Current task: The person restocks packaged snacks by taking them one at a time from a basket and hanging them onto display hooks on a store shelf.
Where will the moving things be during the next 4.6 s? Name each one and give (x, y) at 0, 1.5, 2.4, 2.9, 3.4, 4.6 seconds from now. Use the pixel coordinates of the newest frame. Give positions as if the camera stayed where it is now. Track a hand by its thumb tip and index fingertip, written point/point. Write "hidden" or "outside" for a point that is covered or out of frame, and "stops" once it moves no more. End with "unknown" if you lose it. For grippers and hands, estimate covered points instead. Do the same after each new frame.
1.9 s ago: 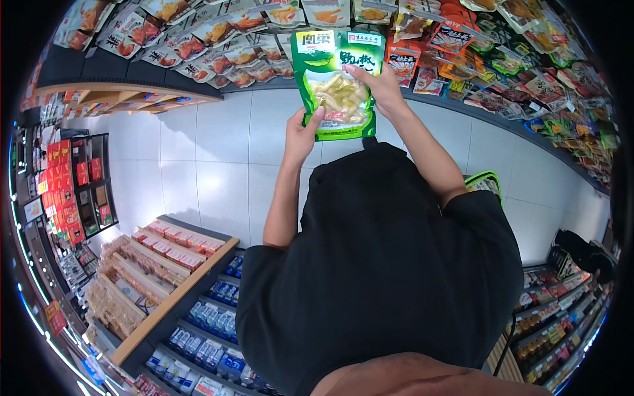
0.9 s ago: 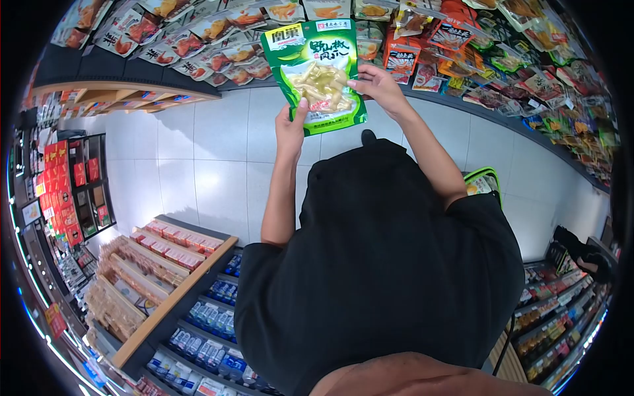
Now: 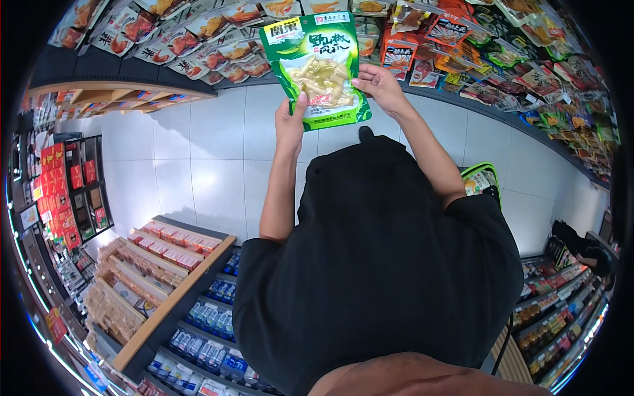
green pouch of chicken feet: (318, 71) (271, 104) (286, 128) (351, 127) (447, 139) (542, 111)
left hand: (302, 95)/(309, 92) (262, 131)/(271, 126) (284, 155)/(289, 149) (327, 141)/(337, 149) (430, 150)/(429, 159) (539, 108)/(531, 112)
right hand: (353, 82)/(348, 71) (309, 108)/(306, 110) (318, 134)/(317, 134) (381, 146)/(382, 140) (466, 156)/(463, 153) (547, 127)/(545, 125)

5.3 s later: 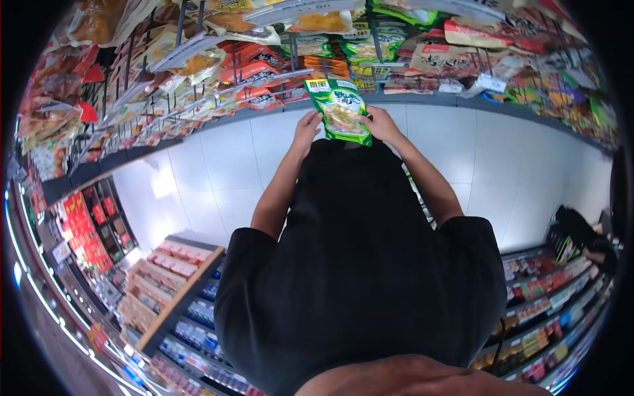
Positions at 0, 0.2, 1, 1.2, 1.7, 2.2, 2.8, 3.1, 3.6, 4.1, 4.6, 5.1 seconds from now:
green pouch of chicken feet: (341, 112) (331, 101) (317, 89) (315, 88) (313, 90) (313, 91) (313, 83) (317, 59) (308, 51) stops
left hand: (321, 116)/(320, 112) (316, 114)/(313, 109) (296, 106)/(294, 96) (293, 103)/(290, 94) (290, 101)/(287, 93) (292, 101)/(288, 92) (291, 94)/(288, 85) (287, 90)/(288, 84) (286, 178)/(287, 177) (295, 168)/(296, 166) (296, 156)/(299, 152) (276, 198)/(279, 195)
right hand: (358, 118)/(360, 114) (349, 102)/(357, 100) (335, 87)/(347, 88) (332, 87)/(343, 88) (329, 89)/(336, 89) (330, 87)/(334, 89) (328, 77)/(330, 78) (328, 59)/(331, 56) (355, 90)/(351, 88) (417, 163)/(416, 164) (388, 179)/(386, 180) (360, 251)/(359, 252)

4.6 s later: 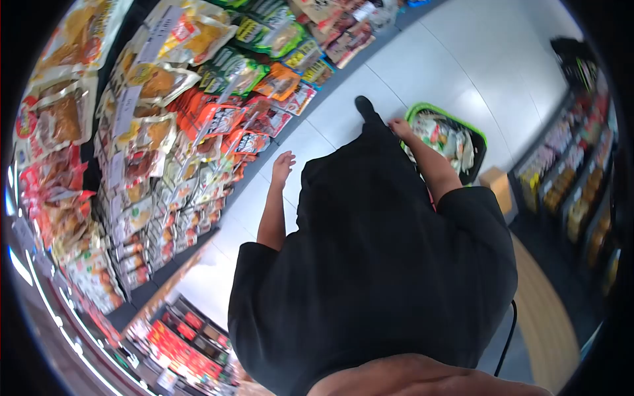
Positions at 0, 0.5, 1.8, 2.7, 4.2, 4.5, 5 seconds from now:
orange and clear chicken drumstick packet: hidden (439, 136) (439, 136) (437, 138) (335, 222) (325, 234) (339, 216)
left hand: (289, 156)/(291, 153) (308, 210)/(310, 207) (362, 226)/(361, 225) (377, 235)/(376, 237) (328, 240)/(330, 222) (319, 254)/(319, 237) (332, 236)/(332, 219)
right hand: (388, 122)/(388, 125) (417, 206)/(417, 209) (447, 167)/(446, 167) (440, 135)/(441, 130) (358, 243)/(353, 239) (349, 249)/(345, 247) (366, 233)/(361, 230)

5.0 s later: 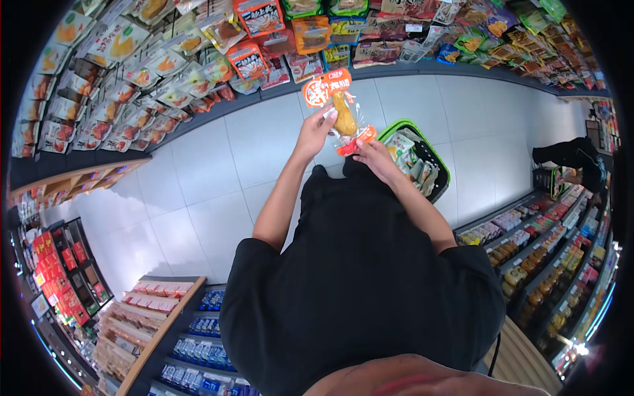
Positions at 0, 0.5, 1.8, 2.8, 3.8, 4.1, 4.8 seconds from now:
orange and clear chicken drumstick packet: (341, 113) (384, 86) (234, 111) (129, 55) hidden hidden hidden
left hand: (335, 114)/(337, 107) (377, 86)/(373, 82) (228, 116)/(231, 107) (121, 64)/(128, 57) unknown
right hand: (361, 141)/(353, 141) (391, 102)/(385, 108) (257, 109)/(256, 113) (141, 73)/(142, 59) unknown

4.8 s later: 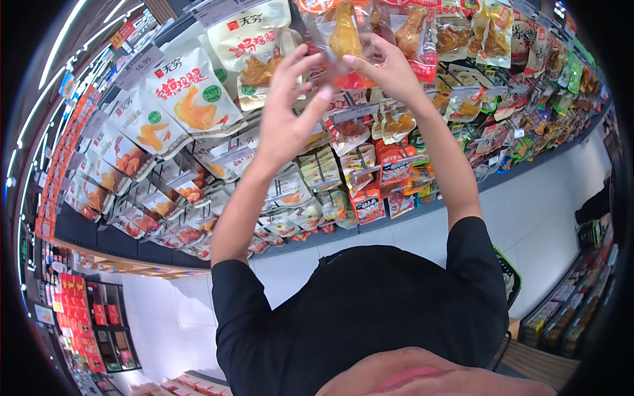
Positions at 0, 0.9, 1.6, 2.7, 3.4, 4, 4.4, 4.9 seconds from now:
white pouch of chicken wings: hidden hidden (482, 272) (482, 272) (482, 272) (482, 272) (480, 269) (502, 273)
left hand: (328, 93)/(320, 59) (340, 54)/(304, 33) (330, 157)/(336, 137) (424, 270)/(421, 270) (462, 245)/(460, 246) (412, 320)/(403, 324) (430, 321)/(423, 325) (450, 309)/(445, 308)
right hand: (349, 62)/(350, 43) (350, 41)/(367, 13) (401, 219)/(403, 202) (452, 335)/(449, 334) (480, 323)/(476, 324) (491, 273)/(493, 274) (483, 274)/(483, 275) (506, 276)/(505, 280)

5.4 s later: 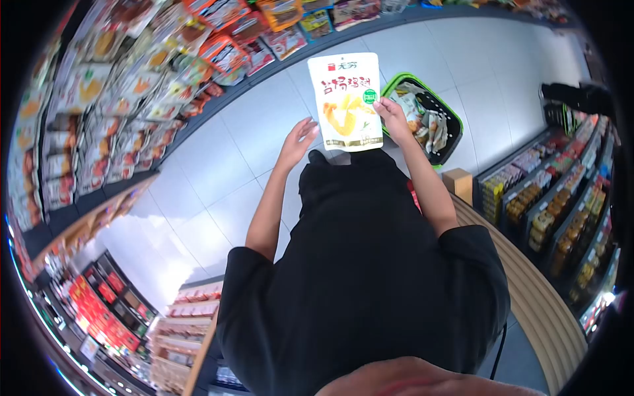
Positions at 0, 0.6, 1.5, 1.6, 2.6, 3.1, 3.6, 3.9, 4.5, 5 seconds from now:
white pouch of chicken wings: (347, 102) (245, 151) (282, 140) (286, 136) (292, 98) (280, 100) (281, 96) (278, 96) (268, 97) (269, 97)
left hand: (313, 130)/(310, 121) (229, 181)/(240, 167) (252, 170)/(271, 154) (255, 166)/(273, 150) (313, 154)/(311, 136) (301, 158)/(299, 142) (269, 152)/(287, 137) (266, 151)/(280, 134) (261, 154)/(276, 135) (262, 154)/(277, 134)
right hand: (375, 103)/(369, 105) (272, 149)/(273, 152) (319, 120)/(301, 123) (327, 118)/(307, 119) (339, 146)/(332, 134) (337, 144)/(331, 138) (334, 141)/(332, 137) (333, 141)/(330, 135) (338, 134)/(330, 132) (342, 128)/(333, 128)

